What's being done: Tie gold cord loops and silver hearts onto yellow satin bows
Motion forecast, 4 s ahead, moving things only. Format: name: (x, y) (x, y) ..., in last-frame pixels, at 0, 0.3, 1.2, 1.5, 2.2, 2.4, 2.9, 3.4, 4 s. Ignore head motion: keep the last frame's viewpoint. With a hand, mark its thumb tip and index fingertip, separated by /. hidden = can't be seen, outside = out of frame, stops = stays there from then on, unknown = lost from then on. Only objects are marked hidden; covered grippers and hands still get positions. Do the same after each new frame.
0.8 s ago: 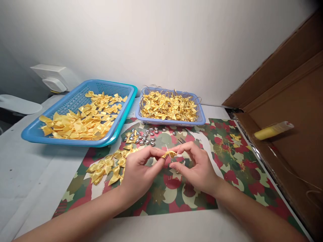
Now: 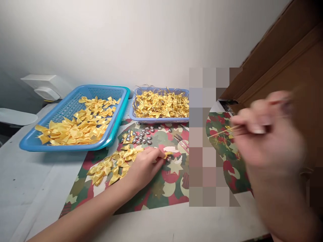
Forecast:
yellow satin bow with silver heart and gold loop: (168, 155) (171, 158) (164, 152) (166, 151) (174, 180) (168, 187) (154, 204) (140, 221) outside
needle with yellow thread: (230, 129) hidden hidden hidden (177, 155) (172, 151) (182, 141) (167, 154) (157, 150)
left hand: (161, 156)/(163, 159) (166, 158)/(167, 161) (166, 149)/(167, 154) (168, 153)/(168, 152) (168, 182)/(170, 184) (155, 179)/(160, 180) (144, 183)/(145, 185) (142, 210)/(141, 213) (147, 239)/(144, 231)

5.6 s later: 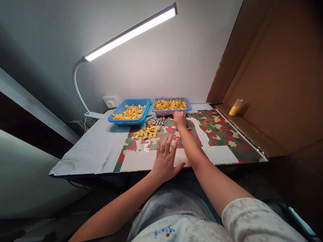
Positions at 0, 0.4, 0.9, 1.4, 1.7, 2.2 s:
left hand: (184, 162)/(181, 142) (199, 165)/(206, 151) (196, 168)/(201, 148) (199, 170)/(202, 150) (205, 173)/(204, 153) (203, 141)/(201, 150)
right hand: (172, 116)/(174, 113) (173, 116)/(175, 112) (172, 115)/(174, 114) (174, 138)/(178, 139) (175, 141)/(178, 144) (174, 119)/(176, 117)

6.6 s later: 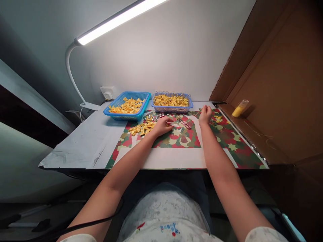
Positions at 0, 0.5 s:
needle with yellow thread: (193, 116) (188, 110)
left hand: (174, 125)/(174, 121) (170, 127)/(170, 127)
right hand: (203, 104)/(202, 107) (199, 89)/(198, 98)

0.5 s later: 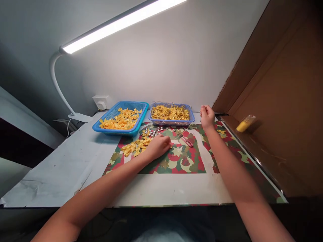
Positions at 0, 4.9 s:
right hand: (203, 103)/(201, 112) (298, 160)/(298, 163)

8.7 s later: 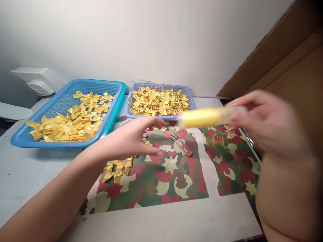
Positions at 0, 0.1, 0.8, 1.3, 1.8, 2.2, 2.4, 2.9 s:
yellow thread spool in clear tube: (211, 118) (183, 127) (173, 135) stops
left hand: (164, 153)/(165, 130) (161, 153)/(162, 127) (147, 150)/(161, 132) (155, 129)/(152, 135) (157, 136)/(155, 129) (156, 137)/(154, 140) (155, 132)/(153, 136) (157, 140)/(157, 133)
right hand: (231, 112)/(235, 107) (206, 120)/(210, 117) (189, 135)/(193, 125) (187, 131)/(191, 123) (189, 130)/(193, 122) (189, 133)/(194, 124) stops

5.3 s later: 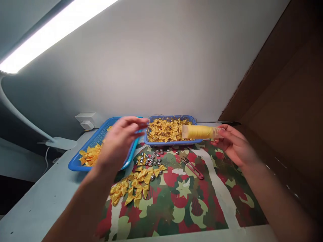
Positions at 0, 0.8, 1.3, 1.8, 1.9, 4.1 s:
yellow thread spool in clear tube: (202, 132) (204, 129) (212, 133) (212, 135) (203, 140) (212, 143)
left hand: (139, 125)/(140, 124) (114, 120)/(104, 131) unknown
right hand: (218, 130)/(218, 130) (218, 127)/(218, 130) (221, 124)/(228, 130) (223, 123)/(227, 132) (217, 128)/(218, 135) (213, 139)/(218, 141)

